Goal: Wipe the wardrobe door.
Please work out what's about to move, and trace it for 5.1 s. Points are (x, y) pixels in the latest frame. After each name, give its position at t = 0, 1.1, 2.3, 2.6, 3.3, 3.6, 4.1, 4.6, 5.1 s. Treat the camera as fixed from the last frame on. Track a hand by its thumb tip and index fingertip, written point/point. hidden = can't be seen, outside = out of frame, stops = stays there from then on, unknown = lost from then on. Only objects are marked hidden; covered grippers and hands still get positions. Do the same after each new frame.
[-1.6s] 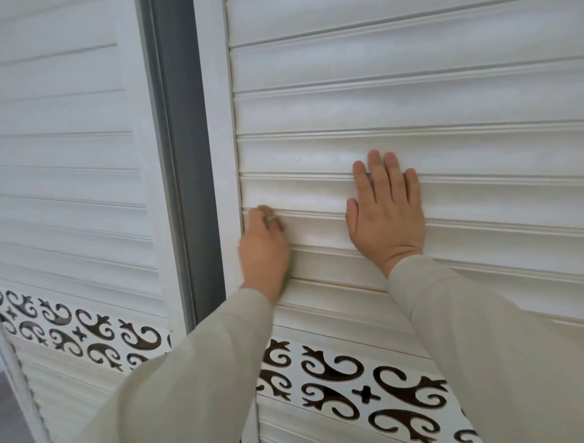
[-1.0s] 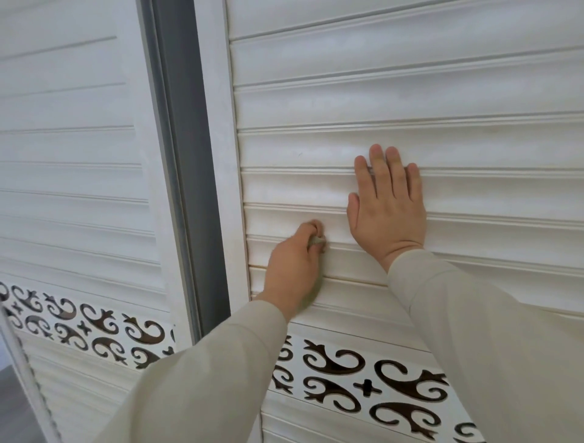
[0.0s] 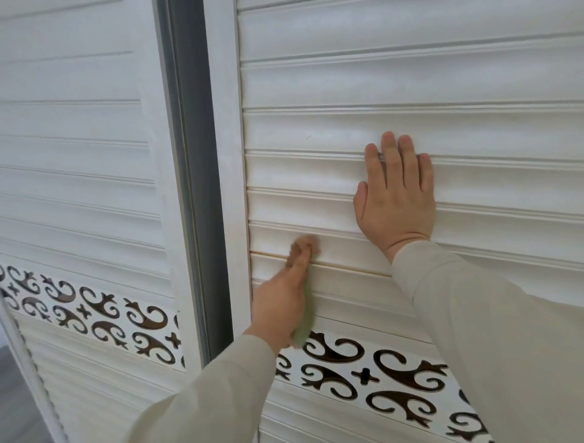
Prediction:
green and tan cleaning cloth: (306, 297) (299, 329) (292, 317) (268, 317) (262, 317) (281, 323) (263, 334) (228, 296) (265, 303)
left hand: (299, 278)/(304, 245) (296, 269)/(308, 259) (274, 267)/(282, 271) (267, 281)/(277, 282) (264, 278)/(275, 277) (268, 269)/(274, 270) (262, 276)/(262, 288) (248, 261)/(258, 261) (264, 262)/(267, 261)

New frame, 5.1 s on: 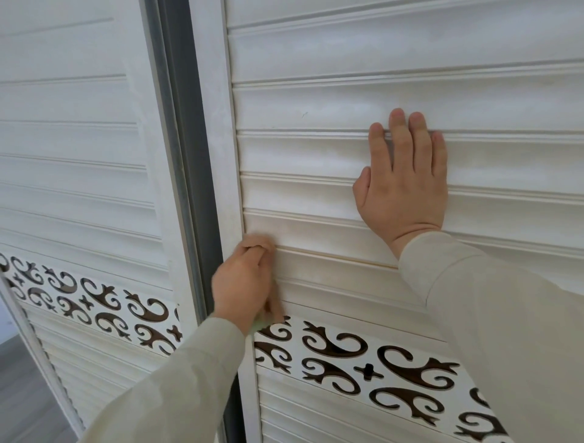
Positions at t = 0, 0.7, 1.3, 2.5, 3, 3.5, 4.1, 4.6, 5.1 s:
green and tan cleaning cloth: (268, 297) (256, 271) (269, 267) (244, 273) (290, 289) (420, 297) (467, 324) (485, 319) (419, 303)
white slatted sliding wardrobe door: (453, 192) (441, 193) (426, 192) (430, 192) (493, 196) (527, 192) stops
left hand: (266, 254)/(270, 252) (316, 270)/(321, 261) (326, 270)/(332, 259) (293, 259)/(299, 264) (318, 266)/(323, 268) (412, 291)/(397, 272) (471, 287)/(474, 275) (495, 330)/(494, 296) (514, 321)/(515, 297)
right hand: (377, 160)/(387, 121) (370, 160)/(379, 122) (361, 158)/(370, 122) (384, 182)/(387, 139) (489, 192)/(505, 132) (539, 209)/(532, 152) (525, 208)/(517, 150) outside (568, 224)/(552, 160)

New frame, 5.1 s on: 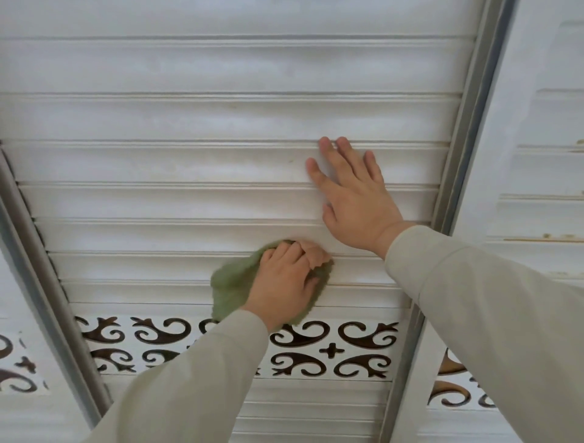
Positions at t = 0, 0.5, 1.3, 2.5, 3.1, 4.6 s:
green and tan cleaning cloth: (251, 279) (286, 283) (309, 302) (331, 266) (356, 276) (225, 316)
left hand: (313, 278)/(316, 260) (320, 267)/(326, 260) (307, 264)/(314, 253) (337, 280)/(341, 275) (361, 300)/(378, 289) (234, 283)/(248, 281)
right hand: (329, 204)/(313, 161) (401, 189)/(388, 164) (385, 211)/(374, 169) (354, 225)/(374, 170) (361, 229)/(370, 172) (342, 206)/(384, 174)

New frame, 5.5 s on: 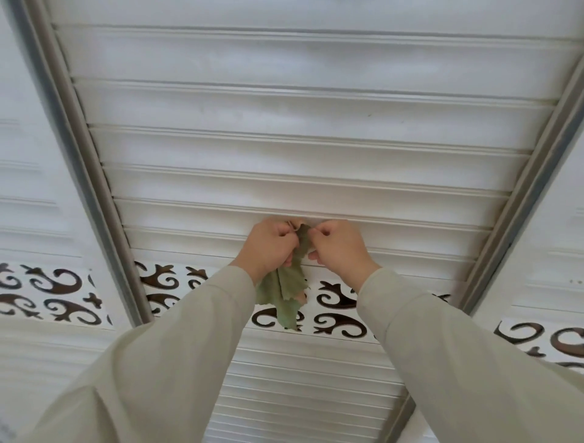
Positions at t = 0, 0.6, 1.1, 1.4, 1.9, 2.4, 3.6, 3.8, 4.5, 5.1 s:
green and tan cleaning cloth: (286, 279) (238, 250) (391, 182) outside outside outside outside outside outside outside
left hand: (288, 243)/(291, 254) (257, 228)/(242, 218) (419, 122)/(435, 117) outside outside outside outside outside outside outside
right hand: (311, 231)/(308, 243) (256, 208)/(252, 222) (448, 111)/(431, 131) outside outside outside outside outside outside outside

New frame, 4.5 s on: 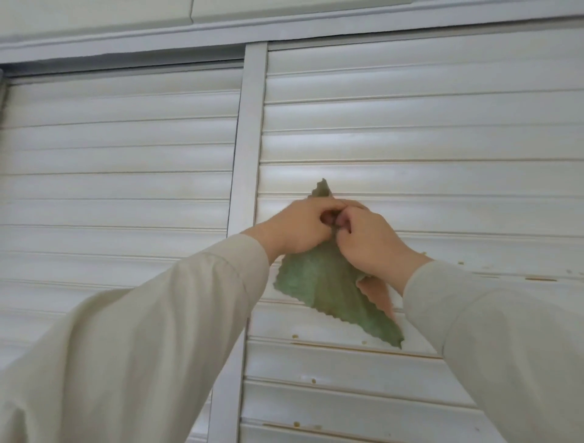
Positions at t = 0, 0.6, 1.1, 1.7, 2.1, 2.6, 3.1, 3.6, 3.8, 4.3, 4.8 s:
green and tan cleaning cloth: (330, 279) (336, 247) (351, 253) (384, 253) (478, 264) (526, 271) outside outside outside (558, 290) (581, 307)
left hand: (328, 229)/(350, 214) (255, 222)/(239, 204) (254, 228)/(241, 207) (322, 225)/(323, 205) (357, 217)/(345, 194) stops
right hand: (343, 227)/(335, 227) (305, 263)/(304, 256) (320, 252)/(320, 250) (377, 251)/(375, 247) (482, 254)/(478, 252) (524, 254)/(519, 256) outside (580, 270)/outside (580, 276)/outside (528, 286)/(518, 282) (525, 295)/(519, 297)

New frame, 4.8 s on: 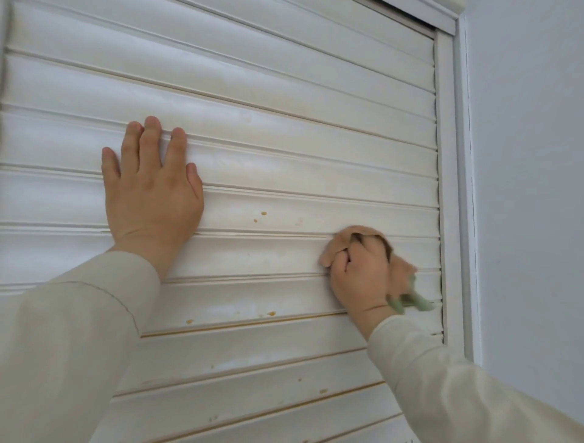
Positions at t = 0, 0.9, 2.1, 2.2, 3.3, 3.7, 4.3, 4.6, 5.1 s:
green and tan cleaning cloth: (379, 258) (259, 286) (290, 264) (318, 252) (56, 210) (74, 297) (75, 308) (73, 212) (45, 280)
left hand: (185, 166)/(169, 130) (152, 181)/(154, 149) outside outside outside outside outside outside outside
right hand: (345, 250)/(341, 253) (249, 239)/(250, 249) (282, 232)/(298, 235) (283, 224)/(306, 231) outside/(6, 188) (9, 342)/(31, 278) outside/(2, 318) outside/(24, 208) outside/(17, 250)

